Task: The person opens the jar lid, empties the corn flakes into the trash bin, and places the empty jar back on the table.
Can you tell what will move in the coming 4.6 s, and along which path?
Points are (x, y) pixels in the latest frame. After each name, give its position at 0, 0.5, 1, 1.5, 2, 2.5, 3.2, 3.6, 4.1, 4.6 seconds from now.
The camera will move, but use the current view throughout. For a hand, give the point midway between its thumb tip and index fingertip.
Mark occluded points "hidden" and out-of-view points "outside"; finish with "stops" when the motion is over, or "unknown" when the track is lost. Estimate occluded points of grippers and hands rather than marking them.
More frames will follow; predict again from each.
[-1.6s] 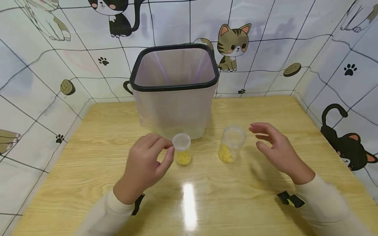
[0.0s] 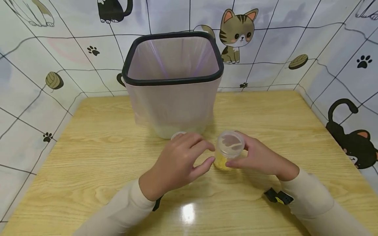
large clear plastic jar: (227, 153) (217, 165) (214, 167) (214, 167) (213, 167) (212, 171) stops
clear round jar lid: (230, 143) (219, 160) (215, 163) (215, 161) (214, 162) (213, 167) (211, 170) (210, 171) (211, 170) (210, 167)
left hand: (215, 154) (225, 162) (226, 163) (226, 163) (226, 164) (226, 169) (225, 172) stops
right hand: (226, 151) (215, 166) (214, 167) (214, 166) (213, 165) (213, 170) stops

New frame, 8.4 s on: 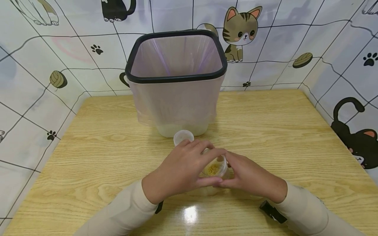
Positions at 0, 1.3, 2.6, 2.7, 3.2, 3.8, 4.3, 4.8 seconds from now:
left hand: (226, 168) (224, 168) (224, 168) (224, 168) (224, 169) (224, 169) (221, 165) (221, 161)

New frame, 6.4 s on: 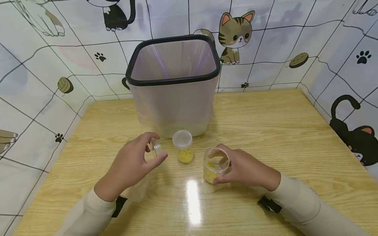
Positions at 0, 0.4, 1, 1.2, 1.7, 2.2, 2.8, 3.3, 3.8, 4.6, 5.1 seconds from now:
large clear plastic jar: (216, 166) (216, 166) (215, 165) (215, 165) (215, 165) (215, 166) (215, 167) (213, 167) (232, 129) (236, 60) (221, 47)
clear round jar lid: (155, 147) (155, 156) (156, 165) (156, 166) (154, 169) stops
left hand: (164, 147) (163, 157) (161, 166) (162, 166) (161, 170) (134, 112) (134, 69) (137, 73) stops
right hand: (214, 169) (214, 168) (214, 168) (213, 168) (213, 168) (213, 169) (213, 171) (212, 170) (226, 126) (230, 63) (217, 49)

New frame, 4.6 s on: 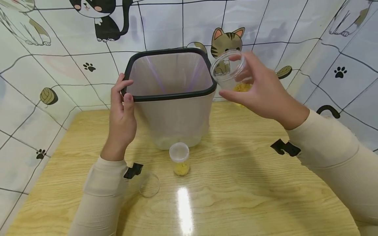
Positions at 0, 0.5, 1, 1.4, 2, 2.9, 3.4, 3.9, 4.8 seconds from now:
large clear plastic jar: (233, 74) (217, 61) (205, 60) (198, 61) (194, 63) (192, 65) stops
right hand: (226, 76) (214, 63) (206, 60) (199, 60) (195, 62) (194, 65) stops

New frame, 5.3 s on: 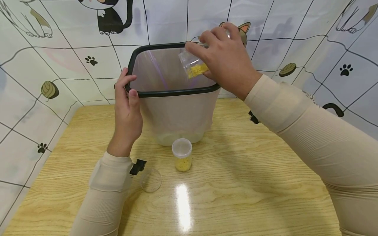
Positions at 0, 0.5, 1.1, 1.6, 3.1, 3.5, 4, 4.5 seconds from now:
right hand: (200, 61) (200, 60) (200, 59) (201, 58) (202, 50) (200, 51) (201, 52) (204, 50)

